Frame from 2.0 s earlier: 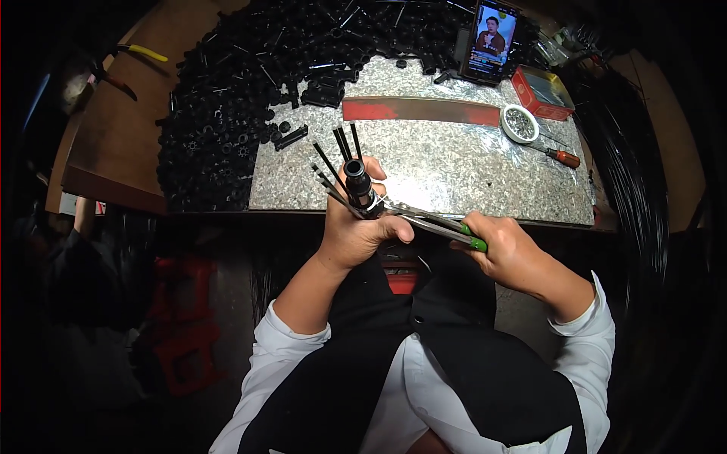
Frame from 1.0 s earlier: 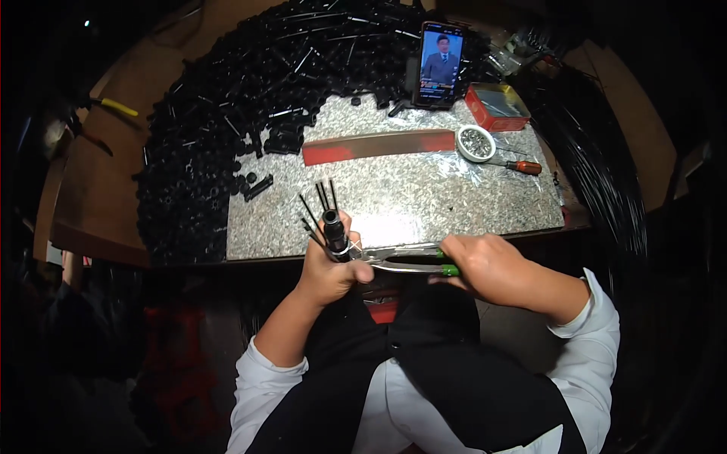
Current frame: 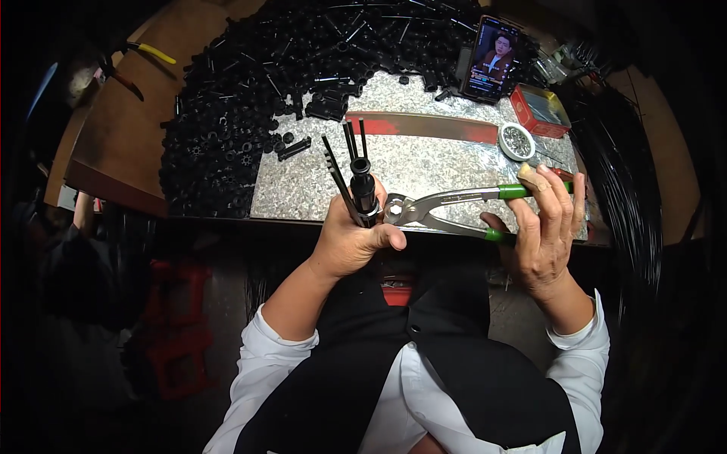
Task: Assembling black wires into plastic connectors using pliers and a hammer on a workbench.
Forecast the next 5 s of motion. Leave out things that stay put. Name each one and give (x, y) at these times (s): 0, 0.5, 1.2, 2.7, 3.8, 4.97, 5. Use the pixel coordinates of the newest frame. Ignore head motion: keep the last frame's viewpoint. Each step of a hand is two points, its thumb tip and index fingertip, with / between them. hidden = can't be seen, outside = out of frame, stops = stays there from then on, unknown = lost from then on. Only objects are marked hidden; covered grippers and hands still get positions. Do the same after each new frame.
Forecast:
green-handled pincers: (460, 211) (452, 219) (452, 293) (466, 250) (483, 203) (499, 117) (499, 117)
bundle of black wire ribs with plastic runner: (362, 195) (358, 197) (380, 247) (407, 228) (382, 221) (385, 229) (385, 230)
left hand: (409, 241)/(375, 211) (399, 237)/(371, 214) (411, 292)/(417, 244) (433, 281)/(430, 223) (424, 257)/(406, 210) (425, 267)/(412, 209) (425, 267)/(412, 209)
right hand: (495, 210)/(516, 194) (491, 221)/(519, 223) (481, 348)/(469, 318) (496, 269)/(484, 237) (503, 208)/(509, 203) (518, 138)/(522, 129) (518, 139)/(522, 130)

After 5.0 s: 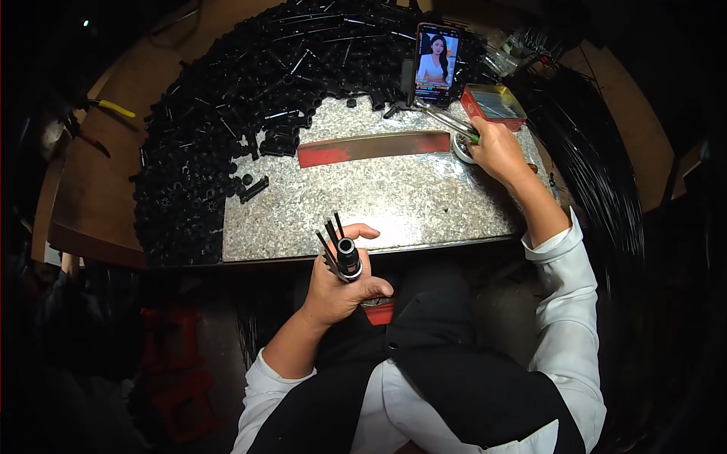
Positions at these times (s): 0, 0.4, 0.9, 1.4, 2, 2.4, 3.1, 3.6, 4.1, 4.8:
green-handled pincers: (451, 123) (455, 120) (451, 151) (403, 188) (404, 207) (406, 208) (422, 216) (391, 223) (400, 262) (406, 260)
bundle of black wire ribs with plastic runner: (348, 258) (347, 256) (381, 253) (355, 253) (334, 244) (334, 243) (339, 239) (329, 242) (299, 252) (329, 250)
left hand: (392, 287)/(371, 234) (393, 288)/(370, 233) (420, 295)/(394, 209) (400, 286)/(370, 210) (373, 276)/(351, 212) (374, 278)/(345, 201) (372, 278)/(348, 204) (372, 284)/(344, 200) (345, 299)/(347, 236) (380, 295)/(366, 241)
right hand: (473, 141)/(476, 131) (469, 138)/(477, 134) (422, 203)/(427, 205) (389, 213)/(389, 209) (361, 251)/(361, 248) (360, 251)/(359, 249) (365, 252)/(363, 251) (352, 262)/(356, 248) (440, 278)/(402, 232) (443, 252)/(409, 222)

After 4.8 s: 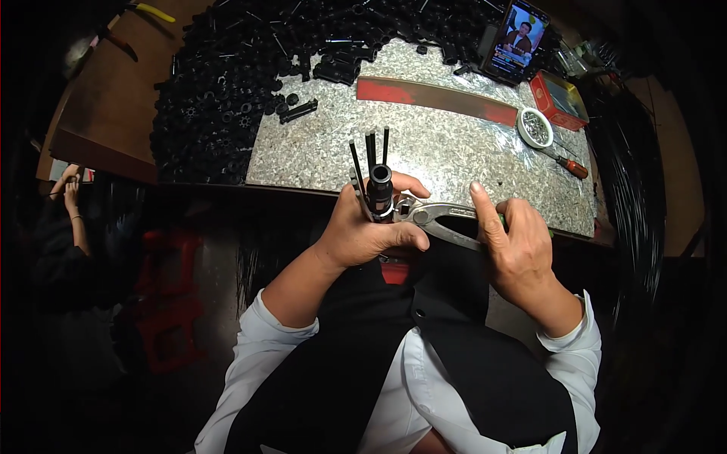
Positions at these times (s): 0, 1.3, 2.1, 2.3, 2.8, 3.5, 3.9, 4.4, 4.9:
green-handled pincers: (454, 224) (442, 215) (550, 190) stops
bundle of black wire ribs with plastic runner: (379, 193) (347, 186) (493, 260) (603, 266) (385, 211) (446, 185) (442, 179) (449, 159) (451, 166)
left hand: (426, 256)/(420, 193) (398, 197)/(387, 168) (252, 171)/(318, 196) (412, 264)/(441, 295) (394, 137)/(369, 81) (454, 142)/(449, 134) (457, 122)/(458, 116) (248, 70)/(248, 62) (408, 59)/(408, 52)
right hand: (495, 226)/(477, 184) (468, 239)/(466, 183) (531, 328)/(509, 218) (599, 291)/(579, 256) (377, 271)/(399, 263) (432, 192)/(440, 183) (436, 170)/(435, 160) (452, 141)/(449, 122) (439, 167)/(464, 163)

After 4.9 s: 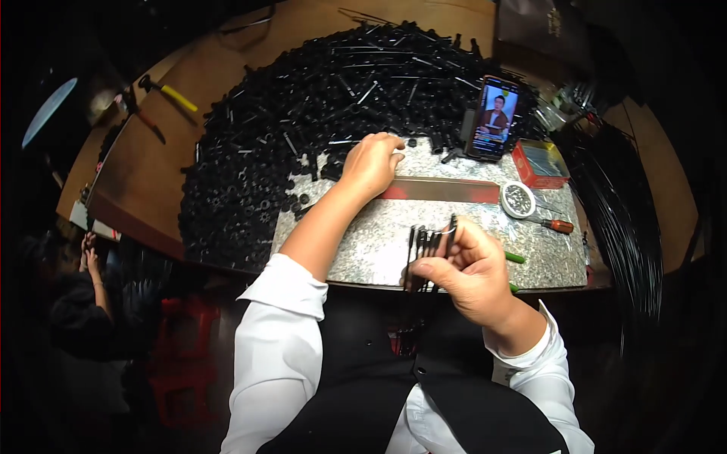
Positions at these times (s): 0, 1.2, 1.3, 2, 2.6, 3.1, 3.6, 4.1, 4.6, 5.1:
bundle of black wire ribs with plastic runner: (426, 261) (424, 261) (424, 261) (425, 260) (421, 259) (422, 261) (420, 287) (402, 256) (413, 269) (408, 280)
round black plastic cap: (411, 143) (404, 194) (409, 198) (418, 197) (419, 204) (423, 208) (424, 239) (390, 201) (408, 208) (402, 232)
left hand: (397, 155)/(397, 148) (390, 200)/(400, 173) (395, 207)/(406, 177) (409, 211)/(416, 179) (403, 209)/(414, 185) (406, 216)/(418, 182) (406, 249)/(433, 214) (386, 217)/(376, 189) (408, 224)/(406, 191) (419, 236)/(407, 219)
right hand: (416, 263)/(437, 256) (420, 235)/(425, 229) (419, 236)/(423, 228) (421, 229)/(416, 224) (420, 232)/(409, 228) (420, 236)/(405, 236) (423, 270)/(393, 260) (388, 246)/(402, 237) (405, 242)/(408, 246) (403, 259)/(423, 259)

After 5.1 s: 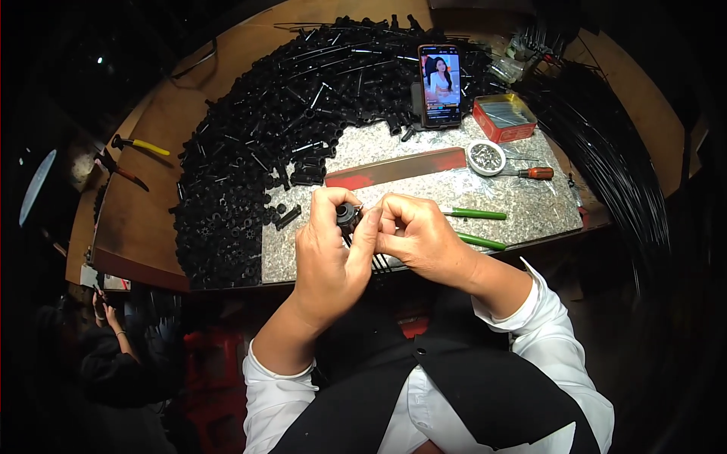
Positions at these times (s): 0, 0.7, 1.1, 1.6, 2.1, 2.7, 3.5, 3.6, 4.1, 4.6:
green-handled pincers: (457, 225) (434, 221) (427, 210) (429, 226) (412, 232) (415, 305) (424, 314) (417, 295) (424, 293) (418, 290)
bundle of black wire ribs with plastic runner: (375, 259) (344, 262) (348, 276) (355, 268) (354, 268) (360, 296) (365, 298) (356, 292) (367, 290) (369, 290)
round black plastic cap: (345, 213) (316, 230) (318, 243) (350, 255) (350, 259) (354, 291) (359, 295) (350, 289) (363, 287) (364, 287)
left hand: (371, 214)/(355, 201) (335, 223)/(331, 220) (341, 234)/(342, 238) (387, 258)/(362, 245) (396, 259)/(364, 235) (387, 322)/(383, 282) (387, 338)/(390, 295) (389, 328)/(383, 282) (400, 326)/(392, 281) (402, 326)/(388, 258)
right hand: (369, 240)/(389, 236) (448, 239)/(460, 221) (450, 226)/(460, 217) (454, 219)/(472, 212) (442, 223)/(453, 208) (447, 331)/(458, 309) (459, 334)/(460, 328) (458, 310)/(453, 281) (466, 309)/(447, 279) (466, 299)/(437, 278)

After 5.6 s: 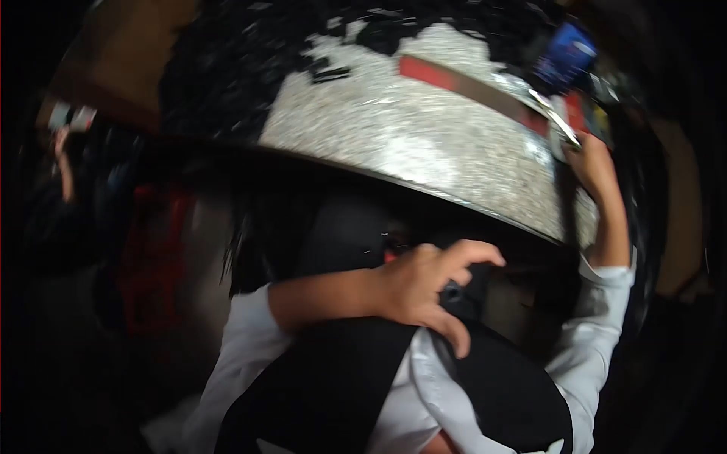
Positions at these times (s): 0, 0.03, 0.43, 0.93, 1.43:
green-handled pincers: (553, 116) (550, 116) (563, 113) (580, 155) (494, 222)
bundle of black wire ribs with plastic runner: (450, 297) (454, 300) (442, 286) (415, 235) (398, 239)
round black plastic cap: (452, 293) (456, 296) (447, 282) (417, 230) (398, 234)
left hand: (456, 349)/(493, 248) (458, 355)/(500, 254) (454, 347)/(478, 243) (460, 284)/(435, 176) (445, 285)/(419, 178)
right hand: (569, 144)/(573, 143) (569, 145)/(573, 143) (575, 139)/(575, 131) (532, 167)/(526, 164) (422, 237)/(420, 230)

